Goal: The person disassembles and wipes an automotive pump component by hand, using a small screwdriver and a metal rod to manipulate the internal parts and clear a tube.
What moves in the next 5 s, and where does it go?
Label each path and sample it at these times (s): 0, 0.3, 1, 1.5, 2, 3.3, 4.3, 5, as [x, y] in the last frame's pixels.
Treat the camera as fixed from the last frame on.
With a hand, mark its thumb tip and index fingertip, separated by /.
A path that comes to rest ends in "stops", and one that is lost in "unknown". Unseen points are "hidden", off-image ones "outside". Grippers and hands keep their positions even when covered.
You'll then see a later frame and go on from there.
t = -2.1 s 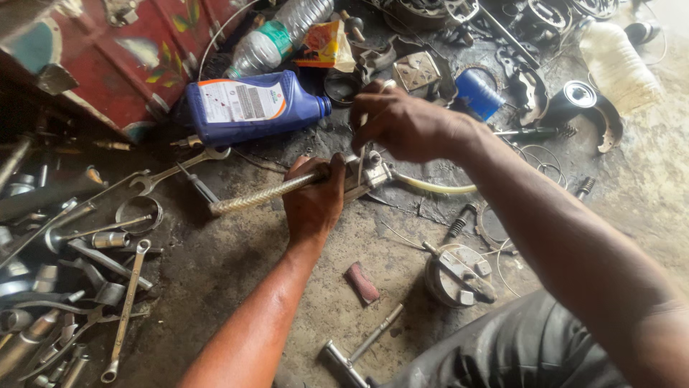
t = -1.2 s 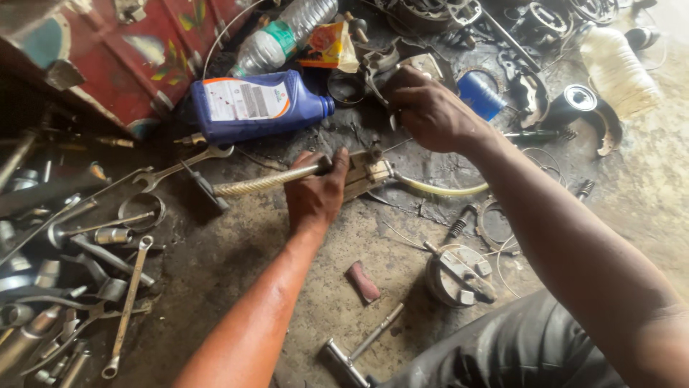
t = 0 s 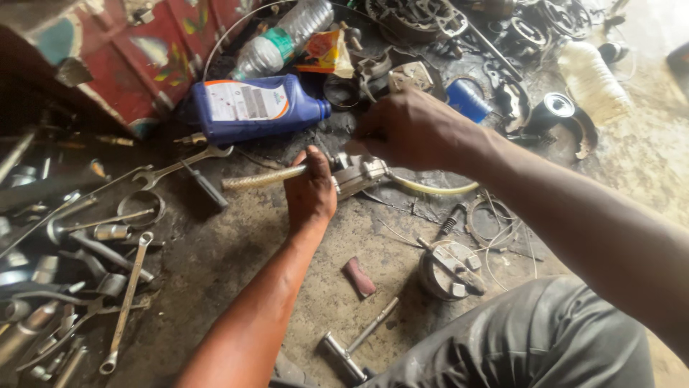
metal pump with two hoses: [353, 175] [351, 174] [355, 171] [354, 173] [350, 176] [347, 175] [336, 175] [334, 173]
flat metal scraper blade: [360, 150] [362, 150] [367, 152] [410, 144] [403, 161] [386, 186] [382, 178] [375, 181]
left hand: [314, 145]/[327, 170] [315, 145]/[326, 170] [316, 148]/[330, 170] [311, 151]/[324, 172] [305, 155]/[315, 179] [305, 151]/[314, 180] [291, 156]/[300, 184] [291, 154]/[302, 172]
right hand: [355, 143]/[379, 153] [363, 150]/[386, 162] [363, 148]/[380, 156] [420, 152]/[411, 138] [420, 166]/[409, 154] [388, 188]/[381, 170] [383, 192]/[378, 161] [377, 192]/[368, 163]

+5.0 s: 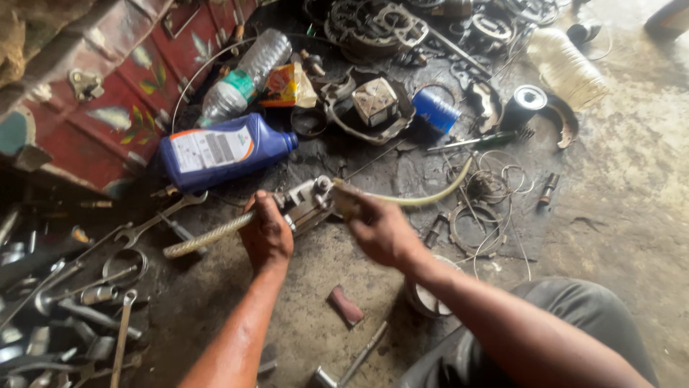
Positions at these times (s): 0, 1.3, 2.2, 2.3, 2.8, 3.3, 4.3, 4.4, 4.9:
flat metal scraper blade: [348, 205] [349, 201] [349, 198] [348, 198] [362, 169] [377, 239] hidden hidden [339, 223]
right hand: [351, 215]/[339, 188] [348, 207]/[328, 174] [355, 206]/[341, 184] [352, 204]/[334, 179] [370, 190]/[358, 158] [366, 237]/[346, 232] [329, 204]/[334, 207] [330, 207]/[336, 213] [330, 232]/[331, 208]

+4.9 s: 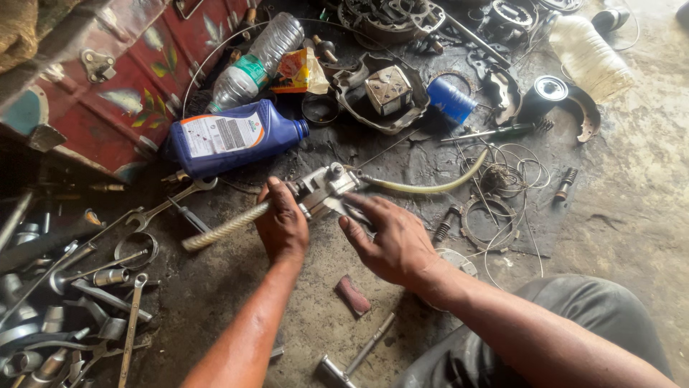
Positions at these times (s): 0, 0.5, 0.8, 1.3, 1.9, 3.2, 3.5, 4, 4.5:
flat metal scraper blade: [353, 212] [344, 207] [344, 205] [343, 202] [352, 199] [332, 221] [332, 209] [322, 221] [320, 227]
right hand: [344, 221]/[345, 197] [348, 211]/[350, 213] [352, 214]/[351, 236] [353, 214]/[362, 241] [359, 207]/[356, 197] [334, 224]/[325, 222] [341, 210]/[335, 214] [332, 223]/[326, 217] [324, 223]/[321, 241]

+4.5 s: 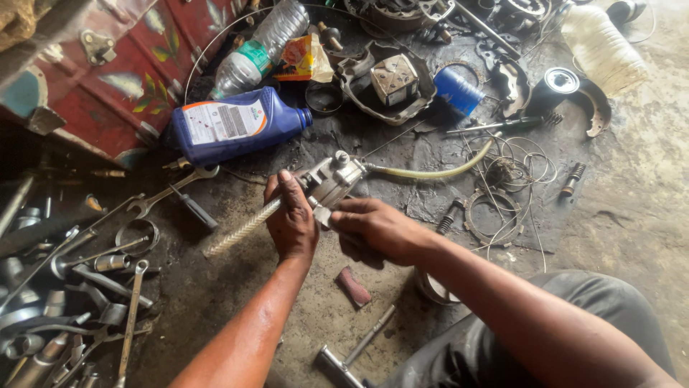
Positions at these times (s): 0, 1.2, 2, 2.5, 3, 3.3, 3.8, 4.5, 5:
flat metal scraper blade: [325, 218] [331, 204] [331, 199] [348, 177] [352, 174] [355, 173] [358, 170] [347, 173] [357, 158]
right hand: [330, 214]/[326, 232] [338, 199]/[327, 200] [335, 193]/[327, 189] [355, 178]/[342, 174] [336, 192]/[320, 200] [356, 181]/[333, 164] [369, 169]/[364, 169] [348, 184]/[351, 174] [360, 171]/[364, 172]

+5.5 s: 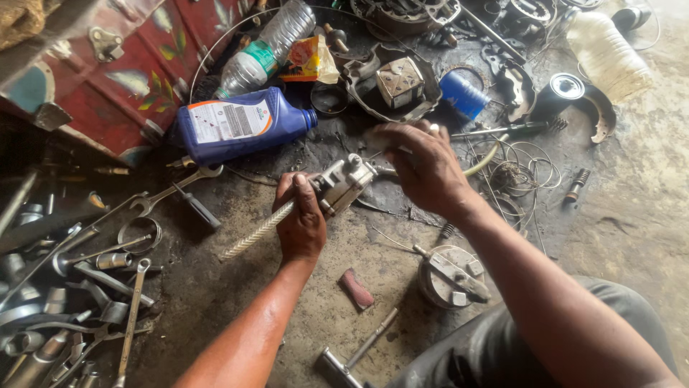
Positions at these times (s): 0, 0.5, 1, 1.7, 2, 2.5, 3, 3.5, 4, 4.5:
flat metal scraper blade: [375, 141] [357, 160] [377, 157] [358, 162] [359, 159] [376, 152] [356, 146] [364, 153] [359, 145] [376, 156]
right hand: [390, 147]/[373, 142] [368, 152]/[354, 151] [378, 178]/[380, 155] [368, 150]/[356, 152] [369, 152]/[357, 153] [382, 142]/[372, 138] [368, 150]/[358, 132] [366, 158]/[363, 142] [358, 145]/[359, 132] [384, 167]/[369, 144]

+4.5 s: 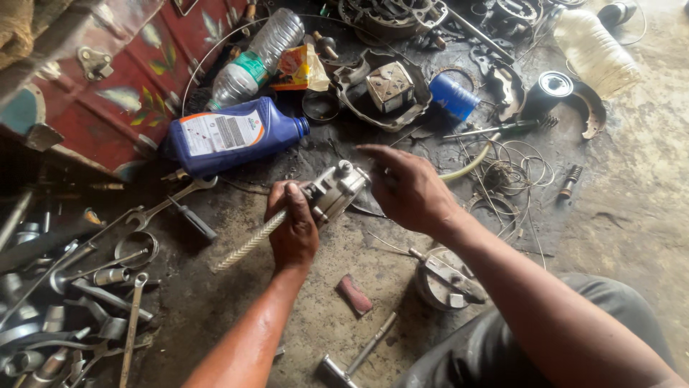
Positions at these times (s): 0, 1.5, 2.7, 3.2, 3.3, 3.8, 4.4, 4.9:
flat metal scraper blade: [368, 162] [385, 124] [383, 173] [384, 170] [384, 172] [372, 168] [360, 164] [378, 158]
left hand: [292, 189]/[307, 191] [325, 188]/[311, 184] [330, 182]/[313, 168] [335, 191]/[317, 175] [336, 191]/[317, 174] [340, 193]/[320, 174] [332, 189]/[317, 178] [333, 188]/[317, 174]
right hand: [376, 172]/[361, 150] [411, 132]/[395, 119] [360, 179]/[360, 166] [354, 179]/[357, 165] [358, 177]/[359, 163] [345, 180]/[350, 172] [374, 165]/[374, 178] [356, 171]/[362, 164]

